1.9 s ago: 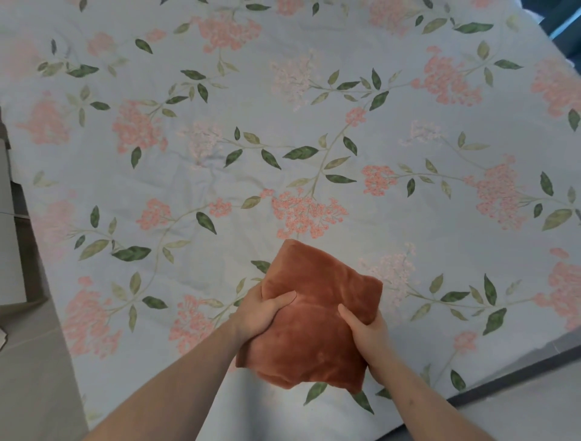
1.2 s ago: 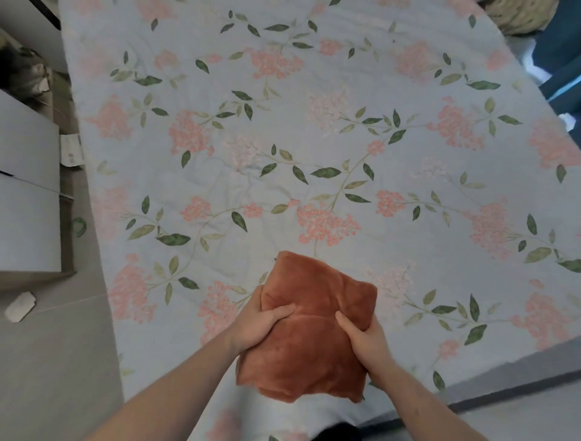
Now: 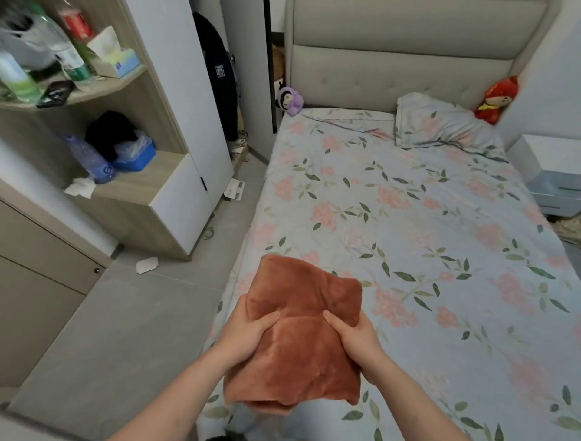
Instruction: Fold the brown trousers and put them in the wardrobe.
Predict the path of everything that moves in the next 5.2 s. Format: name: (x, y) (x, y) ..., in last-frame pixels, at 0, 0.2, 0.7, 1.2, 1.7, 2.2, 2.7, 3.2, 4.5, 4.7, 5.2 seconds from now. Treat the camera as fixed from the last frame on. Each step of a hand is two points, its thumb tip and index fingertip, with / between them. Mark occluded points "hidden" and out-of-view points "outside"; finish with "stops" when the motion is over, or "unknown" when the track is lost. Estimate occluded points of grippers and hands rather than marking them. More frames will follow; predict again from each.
folded brown trousers: (296, 332) (274, 313) (203, 277) (166, 270) (134, 226) (125, 175) (180, 130) (197, 66) outside outside outside
left hand: (285, 313)/(266, 299) (262, 295)/(245, 280) (190, 256)/(194, 244) (151, 241)/(163, 228) (119, 196)/(137, 169) (115, 151)/(130, 125) (167, 107)/(180, 90) (184, 47)/(188, 35) outside outside outside
right hand: (323, 310)/(333, 301) (302, 292)/(313, 282) (228, 263)/(245, 260) (195, 259)/(224, 260) (162, 212)/(201, 224) (145, 164)/(179, 176) (198, 120)/(224, 131) (206, 53)/(232, 62) outside outside outside

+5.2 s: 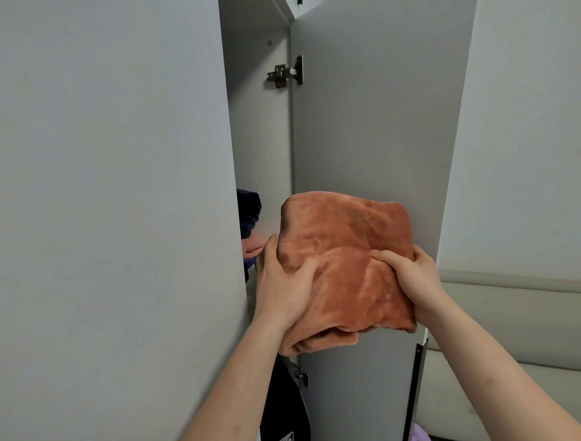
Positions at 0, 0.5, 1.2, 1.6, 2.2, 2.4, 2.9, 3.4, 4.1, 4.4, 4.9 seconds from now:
folded brown trousers: (343, 268) (311, 204) (251, 147) (235, 144) (211, 166) (206, 170) (207, 172) (212, 172) (214, 174) (234, 179) (234, 179)
left hand: (318, 255)/(276, 229) (297, 217)/(258, 197) (259, 165)/(212, 159) (221, 158)/(179, 174) (216, 171)/(185, 176) (217, 172)/(186, 175) (220, 185)/(201, 176) (216, 186)/(198, 178) (270, 221)/(250, 198) (298, 250)/(288, 219) (303, 329)/(300, 299)
right hand: (370, 251)/(383, 243) (329, 195)/(339, 185) (258, 142)/(255, 139) (240, 132)/(238, 141) (204, 137)/(206, 121) (203, 153)/(202, 160) (204, 149)/(196, 153) (211, 152)/(207, 160) (243, 174)/(235, 172) (269, 191)/(259, 182) (418, 269)/(418, 252)

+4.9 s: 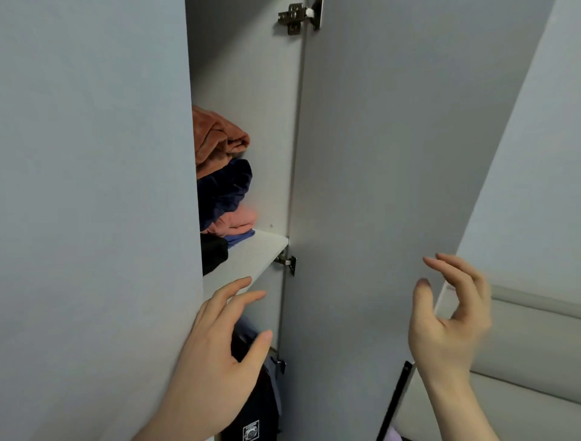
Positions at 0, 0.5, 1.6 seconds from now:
grey wardrobe door: (386, 200) (379, 229) (240, 272)
left hand: (267, 334)/(270, 297) (260, 355)/(269, 318) outside/(176, 396)
right hand: (425, 281)/(429, 261) (418, 301)/(417, 294) (226, 360)/(241, 320)

